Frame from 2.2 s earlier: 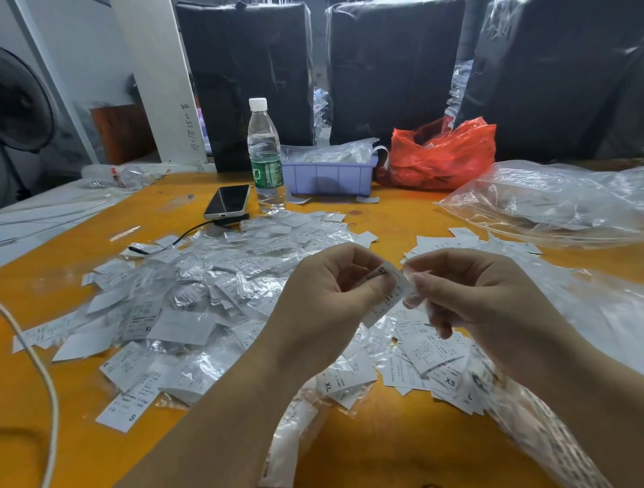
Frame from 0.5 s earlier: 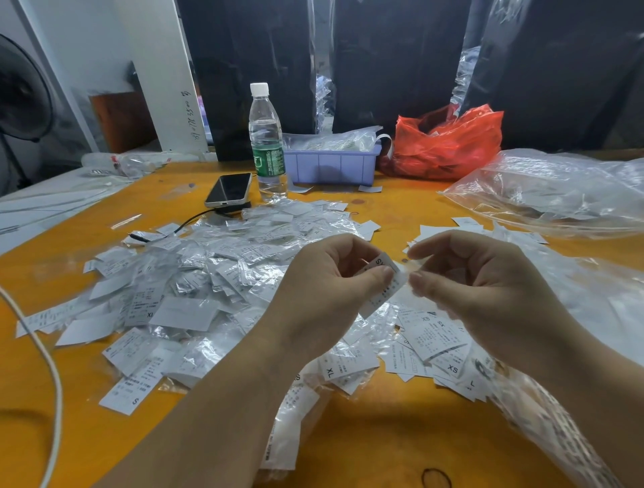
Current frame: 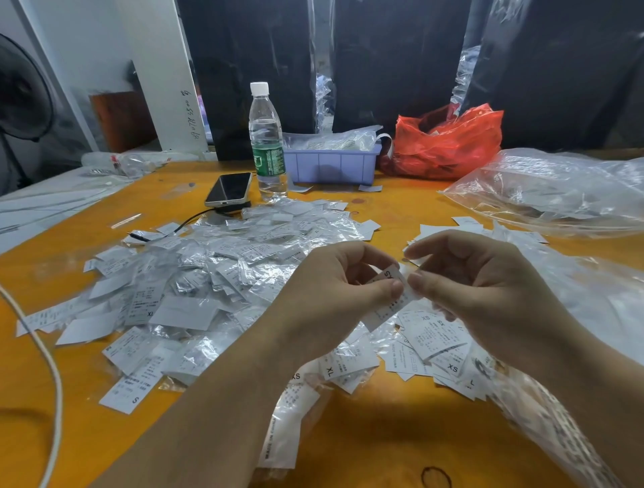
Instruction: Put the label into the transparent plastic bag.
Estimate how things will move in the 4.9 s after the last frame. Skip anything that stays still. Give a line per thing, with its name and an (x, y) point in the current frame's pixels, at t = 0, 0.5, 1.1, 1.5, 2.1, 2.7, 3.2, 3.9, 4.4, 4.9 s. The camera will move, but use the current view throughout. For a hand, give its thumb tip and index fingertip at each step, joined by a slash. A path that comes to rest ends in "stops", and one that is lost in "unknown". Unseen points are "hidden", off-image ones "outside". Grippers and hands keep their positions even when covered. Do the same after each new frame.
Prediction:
white paper size label: (388, 298) (397, 316) (403, 280) (410, 273) (415, 273) (419, 277) (410, 273) (410, 284) (401, 279) (413, 285)
small clear plastic bag: (413, 280) (428, 284) (433, 271) (436, 265) (443, 266) (437, 271) (427, 270) (418, 282) stops
left hand: (402, 287)/(403, 273) (418, 312)/(407, 257) (386, 273)/(391, 285) (395, 268)/(400, 277) (399, 271)/(405, 281) (403, 270)/(406, 283) (395, 268)/(399, 276) (394, 267)/(403, 274) (388, 262)/(396, 267) (415, 277)/(415, 255)
right hand: (406, 279)/(402, 258) (401, 288)/(395, 254) (420, 272)/(411, 245) (423, 267)/(418, 229) (417, 283)/(421, 223) (410, 266)/(413, 255) (422, 272)/(422, 239) (412, 271)/(397, 246) (416, 258)/(409, 254) (424, 282)/(410, 244)

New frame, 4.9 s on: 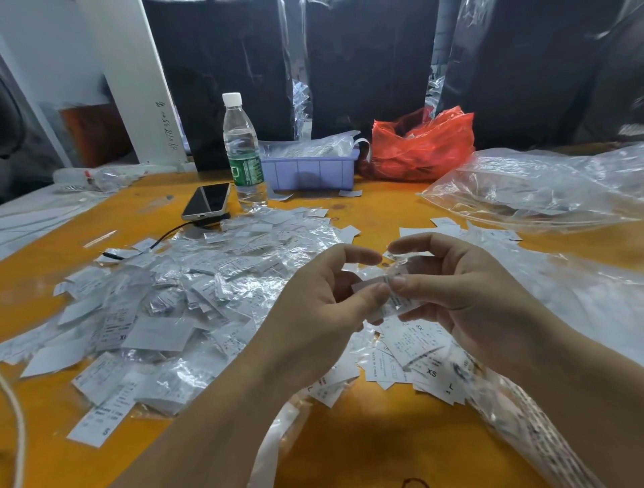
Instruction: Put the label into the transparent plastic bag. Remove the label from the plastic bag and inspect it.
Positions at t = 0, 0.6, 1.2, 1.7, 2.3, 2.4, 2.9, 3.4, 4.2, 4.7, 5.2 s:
white paper size label: (386, 294) (391, 289) (383, 279) (360, 280) hidden hidden hidden hidden hidden hidden hidden
small clear plastic bag: (389, 293) (390, 289) (379, 277) (360, 279) hidden hidden hidden hidden hidden hidden hidden
white paper size label: (413, 341) (413, 341) (413, 341) (413, 341) (411, 344) (412, 344) (415, 345) (398, 300) (392, 299) (417, 312) (475, 329)
large clear plastic bag with printed text: (549, 362) (549, 362) (549, 362) (549, 362) (549, 362) (549, 362) (549, 362) (549, 362) (549, 362) (610, 419) outside
left hand: (388, 286)/(388, 263) (371, 287)/(375, 269) (361, 273)/(358, 285) (336, 271)/(341, 274) (299, 284)/(302, 265) (299, 285)/(309, 268) (328, 292)/(353, 283) (384, 294)/(388, 308) (372, 300)/(374, 316) (402, 311)/(391, 324) (452, 320)/(430, 331)
right hand: (396, 291)/(383, 252) (381, 295)/(383, 250) (393, 276)/(392, 257) (394, 273)/(398, 256) (420, 334)/(370, 306) (419, 331)/(373, 303) (407, 350)/(377, 313) (379, 306)/(388, 302) (426, 292)/(412, 286) (490, 354)/(501, 346) (541, 373)/(538, 378)

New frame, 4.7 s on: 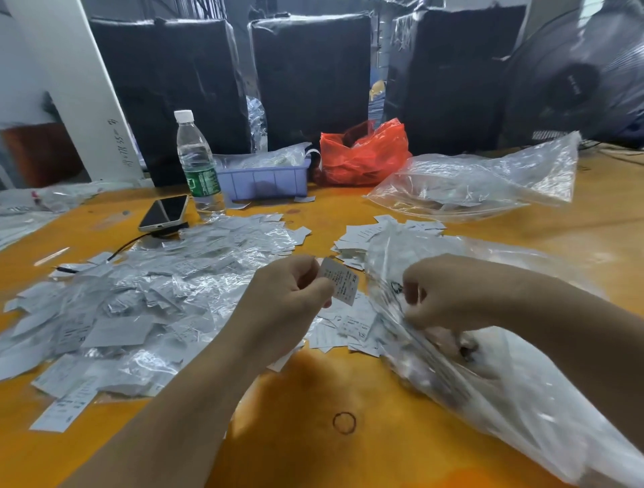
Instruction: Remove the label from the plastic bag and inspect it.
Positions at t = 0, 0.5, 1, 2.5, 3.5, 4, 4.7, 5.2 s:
white paper size label: (338, 281) (385, 291) (334, 267) (316, 281) (300, 251) (312, 252) (307, 264) hidden
small clear plastic bag: hidden hidden (365, 256) (333, 255) (349, 222) (347, 223) (347, 272) (352, 287)
large clear plastic bag with printed text: (483, 347) (508, 367) (455, 321) stops
left hand: (329, 283)/(325, 298) (371, 288)/(357, 300) (312, 265)/(324, 279) (320, 237)/(325, 269) (314, 257)/(309, 242) (325, 254)/(325, 245) (307, 256)/(327, 251) (329, 254)/(337, 262)
right hand: (408, 316)/(417, 310) (443, 325)/(435, 325) (366, 241)/(363, 247) (333, 276)/(319, 246) (344, 240)/(353, 249) (345, 231)/(357, 246) (351, 272)/(369, 271) (352, 285)/(355, 290)

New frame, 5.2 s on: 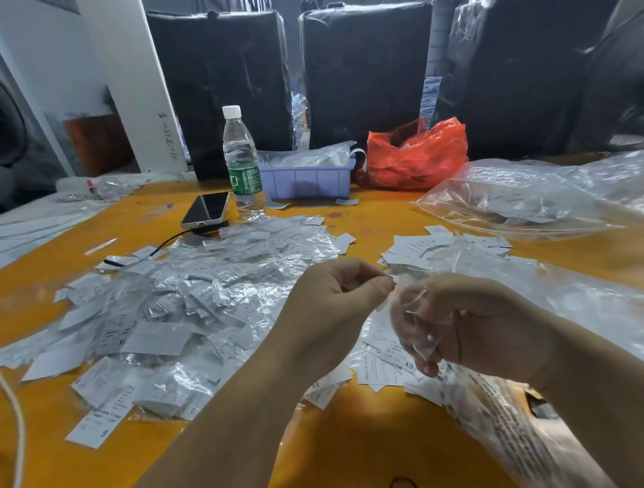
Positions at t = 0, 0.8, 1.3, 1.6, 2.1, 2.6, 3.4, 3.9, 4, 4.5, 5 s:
white paper size label: hidden hidden (373, 281) (382, 287) (366, 279) (361, 281) (372, 277) (384, 263) (384, 261) (384, 264) (385, 271)
small clear plastic bag: (421, 324) (428, 307) (425, 289) (429, 296) (427, 292) (425, 305) (396, 305) (397, 301) (396, 299) (394, 295) (393, 295)
left hand: (390, 278)/(399, 289) (410, 285)/(408, 299) (374, 272)/(394, 274) (382, 286)/(396, 283) (374, 291)/(385, 264) (371, 290)/(378, 257) (388, 283)/(383, 283) (371, 261)/(372, 282) (371, 264)/(376, 279) (378, 268)/(375, 289) (378, 277)/(370, 298)
right hand: (421, 321)/(425, 329) (420, 289)/(403, 317) (399, 278)/(429, 305) (406, 285)/(439, 315) (406, 285)/(435, 313) (397, 291)/(420, 309) (391, 308)/(378, 311) (393, 306)/(377, 305) (396, 306)/(375, 298) (396, 293)/(385, 296) (401, 298)/(389, 258)

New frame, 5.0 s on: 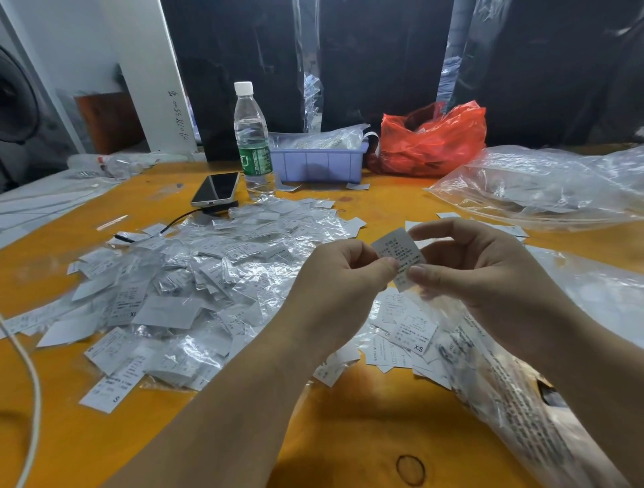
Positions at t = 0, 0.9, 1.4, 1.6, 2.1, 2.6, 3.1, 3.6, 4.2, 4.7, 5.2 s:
white paper size label: (399, 253) (424, 260) (429, 250) (430, 250) (427, 254) (427, 266) (432, 255) (435, 251) (442, 243) (432, 249) (435, 246)
small clear plastic bag: (406, 277) (408, 270) (390, 261) (383, 259) (381, 262) (365, 261) (371, 261) (377, 276) (389, 274) (381, 270) (384, 272)
left hand: (391, 259)/(381, 280) (416, 284)/(406, 282) (380, 252)/(385, 258) (375, 245)/(381, 254) (395, 265)/(391, 260) (376, 244)/(371, 239) (398, 265)/(386, 240) (393, 276)/(396, 257) (401, 263)/(402, 273) (393, 256)/(396, 266) (394, 260)/(396, 267)
right hand: (416, 279)/(403, 239) (412, 279)/(402, 239) (425, 270)/(409, 256) (423, 269)/(408, 258) (417, 273)/(405, 266) (423, 285)/(419, 284) (423, 266)/(419, 268) (423, 259)/(417, 261) (425, 251)/(431, 248) (425, 268)/(418, 254) (427, 265)/(420, 252)

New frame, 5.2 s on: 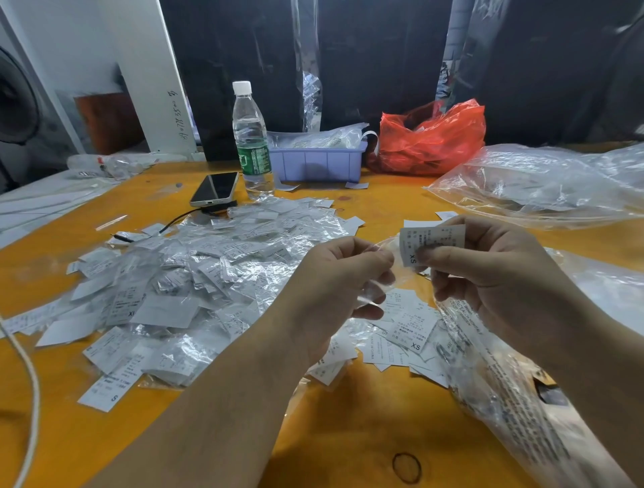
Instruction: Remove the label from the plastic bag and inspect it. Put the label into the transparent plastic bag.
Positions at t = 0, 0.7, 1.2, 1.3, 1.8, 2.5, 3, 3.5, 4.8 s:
white paper size label: (432, 244) (418, 260) (396, 266) (391, 267) (381, 265) (373, 289) hidden hidden hidden
small clear plastic bag: (380, 271) (380, 268) (380, 268) (379, 269) (379, 267) (375, 285) hidden hidden hidden
white paper size label: (412, 329) (412, 329) (412, 329) (412, 329) (412, 329) (412, 329) (412, 329) (416, 319) (392, 299)
left hand: (391, 258)/(393, 266) (398, 260)/(396, 260) (396, 261)/(394, 259) (397, 262)/(394, 260) (392, 257)/(391, 255) (390, 259)/(393, 265) (312, 271)/(318, 256) (347, 264)/(354, 250) (391, 300)/(417, 303)
right hand: (424, 263)/(416, 250) (406, 275)/(399, 275) (411, 257)/(412, 268) (408, 262)/(406, 270) (416, 255)/(404, 254) (396, 281)/(395, 282) (396, 307)/(392, 300) (395, 328)/(384, 301) (403, 298)/(388, 288)

